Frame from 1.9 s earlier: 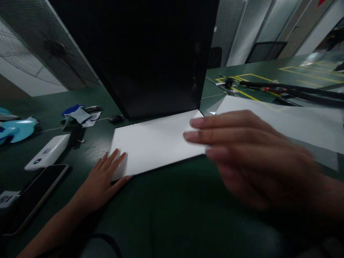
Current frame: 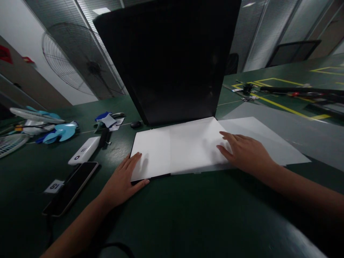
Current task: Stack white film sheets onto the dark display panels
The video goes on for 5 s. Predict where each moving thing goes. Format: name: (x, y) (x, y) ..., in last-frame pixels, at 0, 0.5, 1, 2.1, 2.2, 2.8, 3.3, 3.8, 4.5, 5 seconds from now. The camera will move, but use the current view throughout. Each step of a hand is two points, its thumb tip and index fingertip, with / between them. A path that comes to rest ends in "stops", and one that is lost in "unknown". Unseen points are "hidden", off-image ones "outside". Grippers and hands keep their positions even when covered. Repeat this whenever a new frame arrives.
frosted white film sheet: (231, 145) (208, 147) (191, 149) (184, 147) (183, 147) (183, 147) (183, 147) (183, 147) (183, 147) hidden
glossy translucent film sheet: (298, 129) (298, 129) (298, 129) (298, 129) (298, 129) (298, 129) (298, 129) (300, 133) hidden (217, 155)
left hand: (146, 179)/(140, 155) (144, 177)/(139, 155) (143, 175)/(144, 155) (146, 177)/(146, 161) (146, 177)/(146, 162) (146, 178)/(144, 164) (149, 180)/(146, 160) stops
right hand: (218, 146)/(221, 135) (209, 159)/(205, 140) (209, 162)/(203, 148) (208, 163)/(198, 160) (207, 164)/(197, 160) (207, 168)/(196, 162) (246, 127)/(253, 117) (246, 128)/(249, 125) (243, 127)/(247, 124) (201, 182)/(191, 161)

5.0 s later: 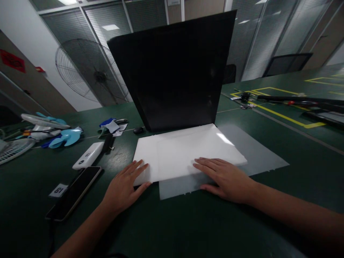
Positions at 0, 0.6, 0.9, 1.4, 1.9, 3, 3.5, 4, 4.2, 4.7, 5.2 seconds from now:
glossy translucent film sheet: (215, 159) (201, 155) (193, 155) (185, 154) (183, 153) (183, 153) (183, 153) (183, 153) (183, 154) (181, 150) (181, 148)
left hand: (148, 182)/(147, 164) (148, 182)/(146, 163) (148, 183)/(147, 164) (149, 182)/(147, 162) (150, 184)/(146, 162) (150, 182)/(146, 161) (150, 182)/(147, 165) (150, 182)/(147, 164) (151, 184)/(147, 163) (148, 182)/(152, 171) (143, 177)/(148, 173)
right hand: (201, 188)/(192, 166) (210, 163)/(205, 152) (210, 163)/(205, 148) (213, 157)/(212, 150) (211, 162)/(207, 150) (210, 165)/(205, 154) (209, 176)/(202, 158) (210, 172)/(202, 159) (211, 173)/(203, 167) (217, 171)/(205, 172) (215, 168)/(209, 166)

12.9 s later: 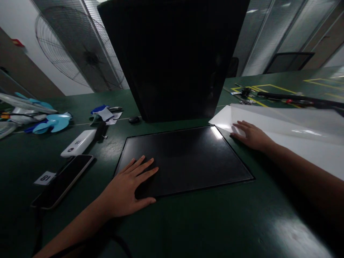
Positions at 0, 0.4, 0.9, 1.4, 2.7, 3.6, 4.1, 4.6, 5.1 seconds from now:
glossy white film sheet: (293, 131) (294, 130) (303, 133) (291, 148) (217, 158) (180, 158) (178, 156) stops
translucent white film sheet: hidden hidden hidden (296, 130) (296, 130) (296, 130) (296, 130) (296, 130) (303, 136)
left hand: (153, 200)/(158, 169) (152, 197)/(156, 167) (152, 191)/(153, 164) (152, 191)/(152, 164) (151, 192)/(156, 162) (145, 173)/(142, 160) (144, 174)/(140, 158) (146, 186)/(151, 161) (148, 192)/(157, 169)
right hand: (232, 133)/(233, 126) (248, 128)/(251, 121) (250, 125)/(251, 122) (237, 132)/(237, 130) (204, 170)/(200, 164) (202, 187)/(189, 166) (207, 176)/(194, 158) (244, 130)/(248, 122) (251, 128)/(250, 129)

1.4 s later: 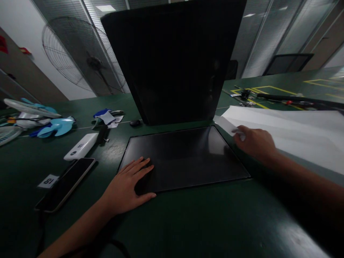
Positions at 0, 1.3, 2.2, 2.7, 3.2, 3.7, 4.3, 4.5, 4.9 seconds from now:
glossy white film sheet: (288, 149) (216, 160) (180, 160) stops
translucent white film sheet: (296, 129) (296, 129) (296, 129) (296, 129) (296, 129) (298, 137) (290, 145) (274, 153) (243, 160)
left hand: (153, 194)/(153, 166) (152, 195)/(156, 164) (145, 176)/(142, 163) (145, 176)/(141, 160) (147, 188)/(152, 164) (149, 195)/(158, 171) stops
right hand: (236, 134)/(237, 132) (204, 172)/(201, 167) (203, 190)/(189, 169) (207, 178)/(194, 160) (244, 131)/(247, 123) (250, 129)/(250, 130) (234, 144)/(240, 145) (228, 162)/(232, 163) (212, 195)/(206, 188)

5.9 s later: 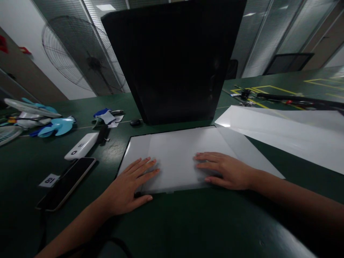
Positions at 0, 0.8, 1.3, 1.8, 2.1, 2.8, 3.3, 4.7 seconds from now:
translucent white film sheet: (204, 158) (181, 158) (179, 158) (178, 158) (178, 158) (178, 158) (178, 158) hidden
matte white film sheet: (290, 133) (290, 133) (290, 133) (290, 133) (288, 135) (265, 150) (214, 150) (186, 157)
left hand: (149, 196)/(159, 170) (143, 173)/(138, 164) (141, 172)/(138, 164) (143, 177)/(141, 162) stops
right hand: (208, 179)/(196, 167) (214, 154)/(212, 154) (215, 153)/(212, 154) (243, 132)/(248, 122) (243, 131)/(246, 126) (222, 152)/(227, 155) (206, 177)/(213, 179) (207, 164)/(200, 151)

